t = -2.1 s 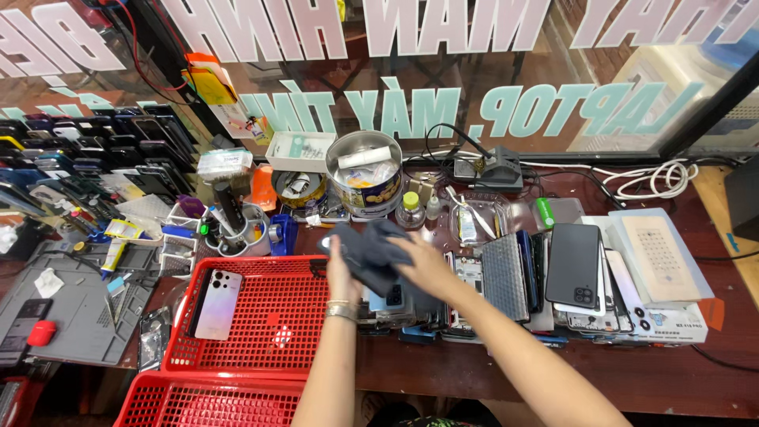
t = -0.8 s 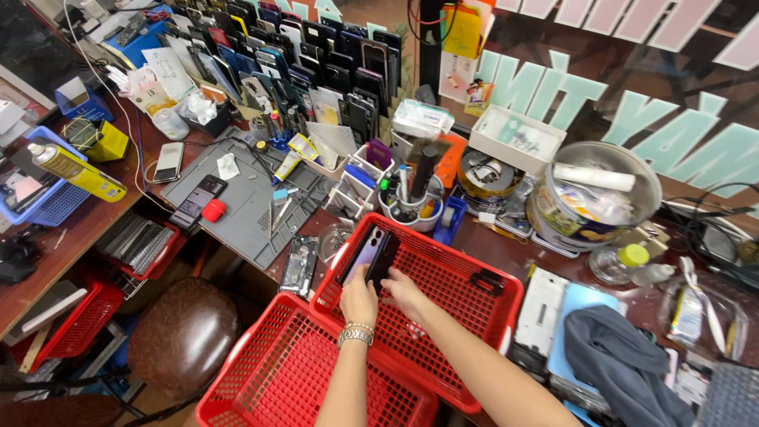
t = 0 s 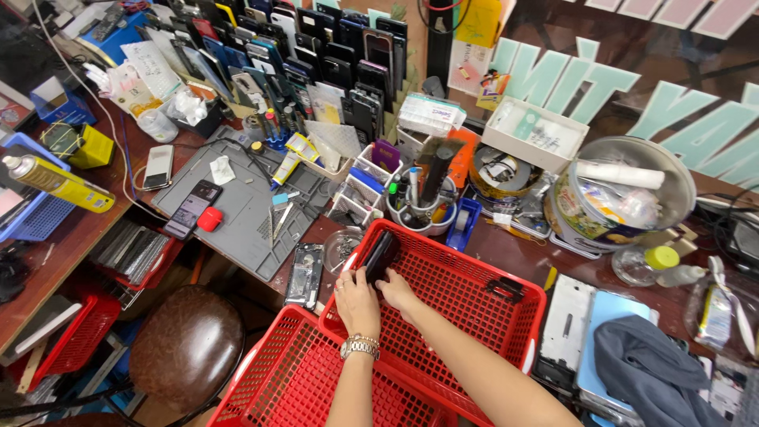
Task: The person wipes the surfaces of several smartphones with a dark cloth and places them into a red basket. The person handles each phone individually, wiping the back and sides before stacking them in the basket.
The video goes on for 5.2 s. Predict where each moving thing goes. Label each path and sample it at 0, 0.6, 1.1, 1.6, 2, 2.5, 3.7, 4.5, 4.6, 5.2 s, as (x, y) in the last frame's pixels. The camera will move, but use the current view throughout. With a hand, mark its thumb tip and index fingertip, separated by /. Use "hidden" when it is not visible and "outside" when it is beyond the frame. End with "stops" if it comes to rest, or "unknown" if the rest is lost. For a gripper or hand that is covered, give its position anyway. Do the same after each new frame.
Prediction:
dark gray cloth: (650, 370) (650, 370) (673, 395) (687, 381) (708, 335) (691, 399) outside stops
light blue smartphone: (607, 332) (607, 332) (603, 342) (637, 370) (702, 409) (667, 328) (663, 361) (664, 358) (660, 352) (590, 348)
left hand: (366, 284)/(361, 268) (554, 302)/(548, 293) (583, 322)/(555, 305) (605, 312)/(618, 300) (671, 346)/(660, 312) (612, 284)/(605, 278) (602, 307)/(609, 292) (588, 294)/(607, 295) (604, 295)/(615, 294) (571, 306)/(573, 288)
right hand: (378, 282)/(384, 269) (586, 331)/(597, 295) (671, 364)/(672, 332) (656, 356)/(677, 318) (686, 332)/(709, 299) (689, 320)/(648, 303) (625, 347)/(647, 306) (628, 337)/(651, 297) (622, 342)/(650, 301) (589, 297)/(577, 271)

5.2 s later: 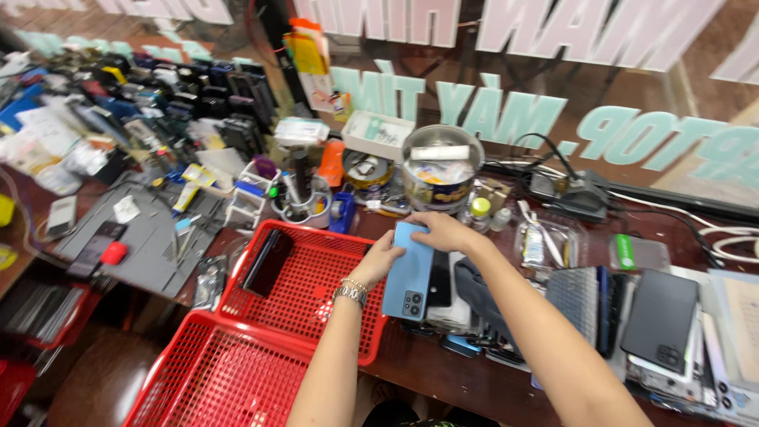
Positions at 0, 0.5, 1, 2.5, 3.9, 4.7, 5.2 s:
dark gray cloth: (477, 294) (477, 294) (477, 294) (496, 309) (484, 283) (500, 310) (494, 292)
light blue smartphone: (408, 270) (305, 260) (274, 262) stops
purple-blue gradient smartphone: (440, 280) (440, 280) (440, 280) (434, 257) (453, 273) (404, 245) (398, 249)
left hand: (406, 249)/(410, 237) (285, 279)/(281, 272) (261, 290)/(254, 281) (450, 283)/(424, 254) (453, 255)/(459, 241) (404, 253)/(394, 227) (388, 258)/(385, 247)
right hand: (415, 238)/(407, 223) (331, 239)/(330, 226) (291, 249)/(292, 230) (463, 286)/(469, 255) (475, 247)/(472, 215) (474, 274)/(486, 254) (412, 229)/(410, 225)

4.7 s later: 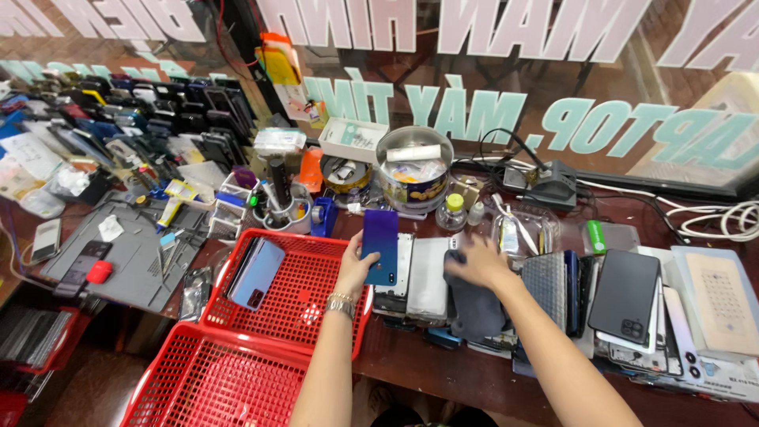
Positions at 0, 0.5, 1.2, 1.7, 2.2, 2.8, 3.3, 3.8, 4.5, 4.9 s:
dark gray cloth: (474, 302) (468, 286) (468, 286) (468, 286) (468, 286) (468, 286) (480, 283) (468, 289) (460, 278) (487, 310)
purple-blue gradient smartphone: (379, 247) (375, 251) (283, 273) (270, 276) (268, 270) stops
phone in pale foam sleeve: (428, 278) (428, 278) (428, 278) (428, 278) (428, 278) (428, 278) (425, 249) (413, 262) (428, 251) (403, 249)
left hand: (380, 254)/(369, 229) (365, 260)/(362, 250) (250, 297)/(247, 299) (250, 304)/(247, 307) (266, 281)/(257, 287) (436, 272)/(426, 257) (428, 269)/(418, 255) (401, 262)/(399, 250) (411, 251)/(417, 244) (389, 248)/(393, 247)
right hand: (449, 270)/(461, 250) (386, 230)/(384, 226) (301, 252)/(301, 239) (278, 259)/(283, 241) (290, 262)/(294, 252) (444, 274)/(446, 241) (488, 266)/(481, 240) (476, 270)/(466, 245) (450, 249)/(446, 226) (453, 254)/(458, 243)

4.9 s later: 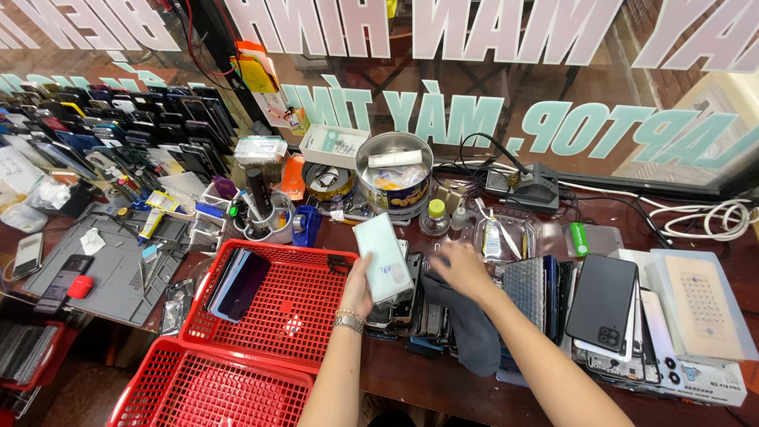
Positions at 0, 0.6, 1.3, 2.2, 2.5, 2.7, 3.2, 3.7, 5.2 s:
dark gray cloth: (467, 318) (473, 293) (473, 293) (473, 293) (473, 293) (473, 293) (466, 307) (464, 288) (413, 250)
phone in pale foam sleeve: (383, 257) (341, 258) (256, 280) (243, 284) stops
white and pinkish phone body: (379, 266) (379, 266) (379, 266) (379, 266) (379, 266) (379, 266) (384, 244) (375, 255) (396, 261)
left hand: (369, 256)/(374, 255) (329, 280)/(323, 268) (244, 307)/(236, 299) (274, 266)/(262, 256) (355, 253)/(351, 251) (400, 274)/(384, 254) (399, 258)/(379, 239) (370, 256)/(373, 240) (388, 237)/(395, 229)
right hand: (431, 262)/(437, 250) (352, 252)/(353, 238) (272, 271)/(274, 252) (279, 259)/(279, 254) (366, 243)/(365, 238) (414, 249)/(415, 241) (460, 307)/(446, 271) (461, 270)/(444, 243) (430, 265)/(412, 233)

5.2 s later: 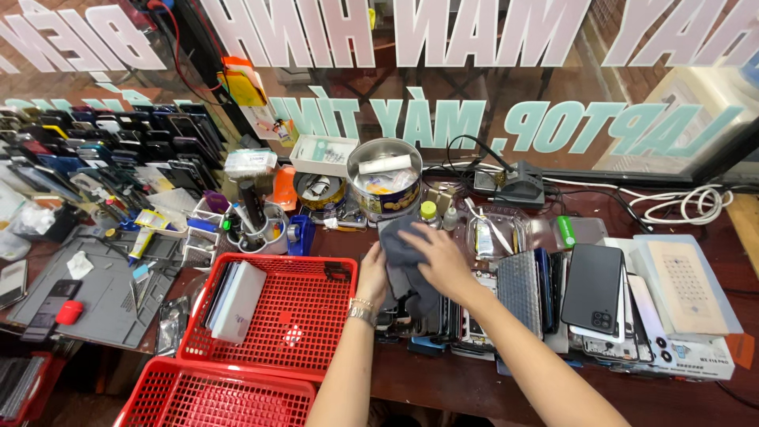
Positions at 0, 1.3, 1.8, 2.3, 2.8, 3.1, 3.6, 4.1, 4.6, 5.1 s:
dark gray cloth: (408, 259) (457, 295) (457, 295) (457, 295) (457, 295) (442, 307) (423, 273) (427, 255) (432, 259) (411, 273)
white and pinkish phone body: (391, 270) (248, 308) (253, 299) (243, 299) (253, 301) stops
gray triple-camera smartphone: (386, 281) (386, 281) (386, 281) (386, 281) (386, 281) (386, 273) (389, 260) (398, 267) (400, 263) (385, 274)
left hand: (382, 247)/(389, 238) (240, 335)/(240, 332) (243, 330)/(233, 334) (261, 292)/(251, 290) (369, 277)/(360, 270) (407, 293)/(380, 265) (373, 250)/(392, 247) (376, 261)/(397, 258) (385, 259)/(391, 244) (376, 254)/(390, 255)
right hand: (426, 272)/(406, 242) (263, 304)/(272, 291) (249, 309)/(263, 295) (264, 291)/(262, 288) (387, 263)/(388, 248) (425, 318)/(427, 262) (428, 275)/(421, 242) (420, 241)/(418, 215) (416, 239)/(418, 226) (412, 267)/(402, 240)

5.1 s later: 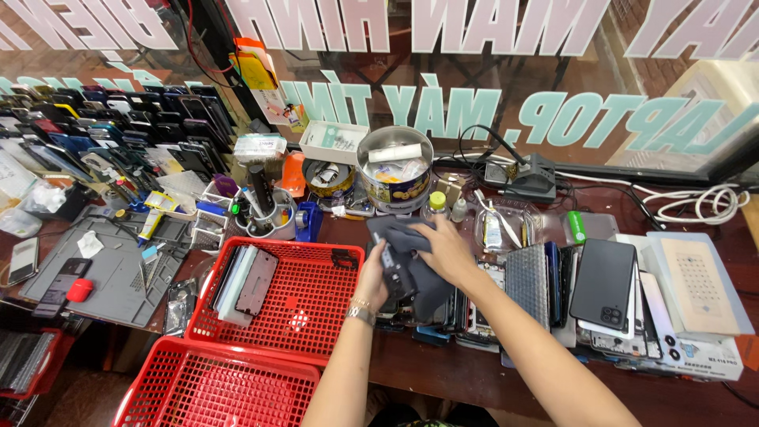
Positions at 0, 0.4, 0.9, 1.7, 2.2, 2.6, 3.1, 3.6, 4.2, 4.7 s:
dark gray cloth: (417, 259) (453, 295) (459, 283) (459, 283) (459, 283) (459, 283) (451, 287) (450, 272) (407, 255) (444, 254)
gray triple-camera smartphone: (391, 259) (374, 254) (342, 265) (256, 270) (249, 278) (256, 282) stops
dark gray-green smartphone: hidden (384, 283) (384, 283) (384, 283) (384, 283) (384, 283) (386, 262) (384, 253) (387, 268) (368, 264)
left hand: (382, 238)/(396, 240) (367, 237)/(386, 241) (336, 266)/(321, 251) (248, 292)/(249, 284) (274, 278)/(269, 264) (359, 249)/(352, 246) (401, 282)/(367, 246) (387, 265)/(367, 244) (375, 236)/(384, 242) (361, 238)/(379, 252)
right hand: (419, 252)/(410, 224) (418, 264)/(426, 250) (366, 232)/(357, 228) (262, 289)/(269, 278) (279, 277)/(278, 275) (360, 244)/(356, 242) (436, 293)/(438, 246) (453, 256)/(440, 233) (420, 241)/(413, 218) (434, 233)/(431, 210)

